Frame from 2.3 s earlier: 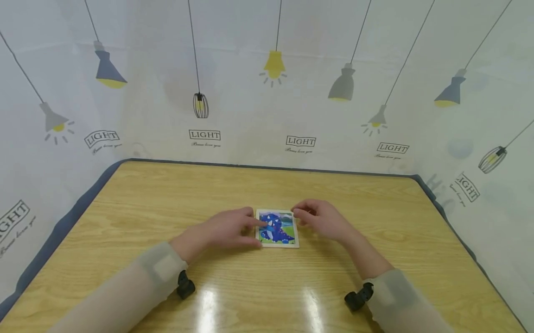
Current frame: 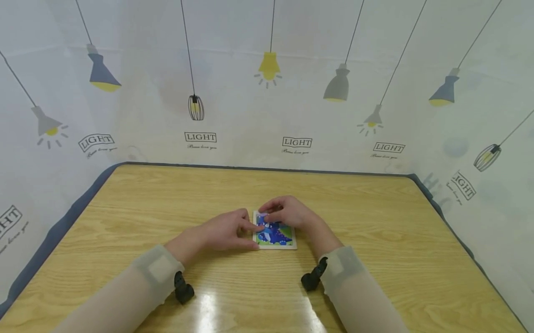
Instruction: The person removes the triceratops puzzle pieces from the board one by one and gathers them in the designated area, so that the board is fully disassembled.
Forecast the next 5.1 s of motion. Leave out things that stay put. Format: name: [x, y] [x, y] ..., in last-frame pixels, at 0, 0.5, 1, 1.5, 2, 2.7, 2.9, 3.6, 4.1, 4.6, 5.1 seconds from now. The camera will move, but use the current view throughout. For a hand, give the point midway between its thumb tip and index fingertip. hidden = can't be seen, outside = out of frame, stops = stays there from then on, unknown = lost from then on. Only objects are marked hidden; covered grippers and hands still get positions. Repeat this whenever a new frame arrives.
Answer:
blue and pale purple corner puzzle piece: [262, 218] [262, 218] [262, 215] [277, 207] [318, 208] [323, 199] [319, 198] stops
right hand: [262, 213] [263, 212] [263, 208] [278, 200] [315, 203] [320, 197] [316, 196] [314, 196] [314, 193] [273, 213] [270, 218]

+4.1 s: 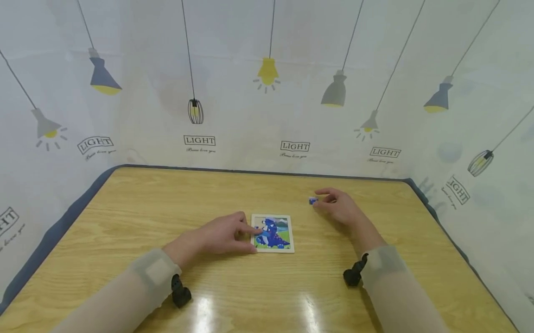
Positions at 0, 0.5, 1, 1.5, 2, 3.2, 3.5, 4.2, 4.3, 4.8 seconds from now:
dark blue and white edge puzzle piece: [271, 222] [271, 222] [270, 223] [270, 223] [271, 222] [271, 224] [272, 223] [318, 211] [325, 209] [338, 201]
right hand: [312, 197] [272, 216] [268, 221] [268, 221] [268, 220] [271, 220] [272, 219] [318, 205] [325, 203] [337, 198]

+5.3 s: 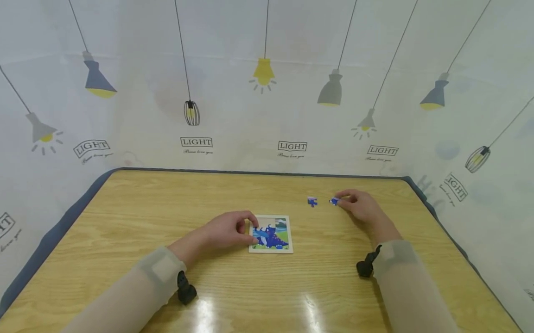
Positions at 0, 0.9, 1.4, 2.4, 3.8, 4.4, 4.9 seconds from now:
green and light blue corner puzzle piece: [281, 224] [281, 224] [281, 224] [282, 224] [284, 221] [322, 216] [356, 210]
right hand: [334, 197] [336, 196] [294, 212] [279, 225] [282, 215] [321, 211] [352, 205]

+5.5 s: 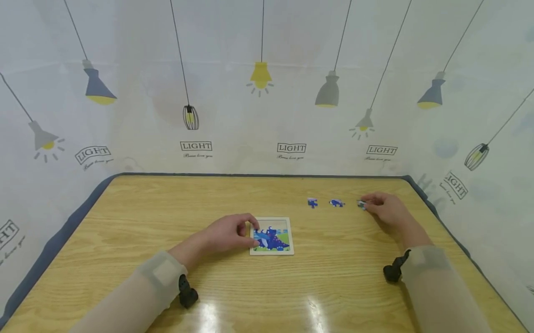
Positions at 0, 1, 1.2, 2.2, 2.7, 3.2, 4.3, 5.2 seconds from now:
light blue edge puzzle piece: [261, 236] [261, 236] [261, 236] [261, 236] [261, 236] [260, 235] [260, 235] [297, 219]
right hand: [359, 199] [358, 200] [358, 199] [326, 203] [273, 224] [264, 230] [264, 229] [298, 216]

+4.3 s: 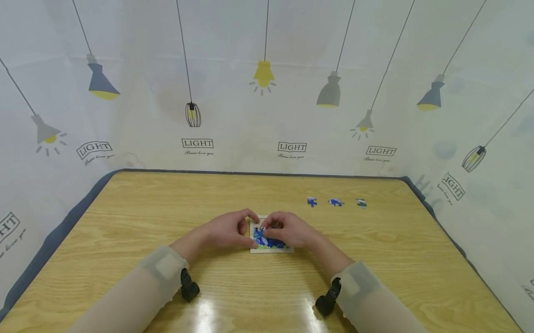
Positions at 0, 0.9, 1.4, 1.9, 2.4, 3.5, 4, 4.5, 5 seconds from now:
light blue edge puzzle piece: [260, 232] [297, 218] [316, 218] stops
right hand: [264, 227] [298, 214] [315, 215] [315, 217] [315, 215] [272, 228] [271, 228] stops

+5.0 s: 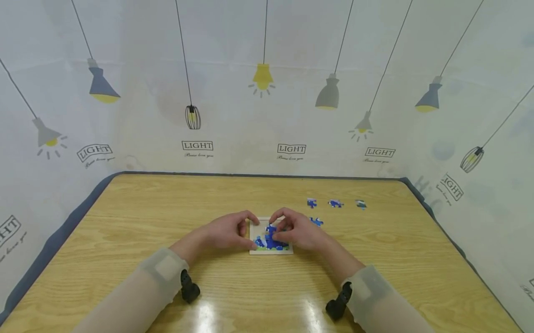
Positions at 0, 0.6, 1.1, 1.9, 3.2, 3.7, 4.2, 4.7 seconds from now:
dark blue center puzzle piece: [271, 231] [300, 220] [339, 218] stops
right hand: [272, 226] [300, 214] [335, 211] [336, 218] [298, 223] [281, 231] stops

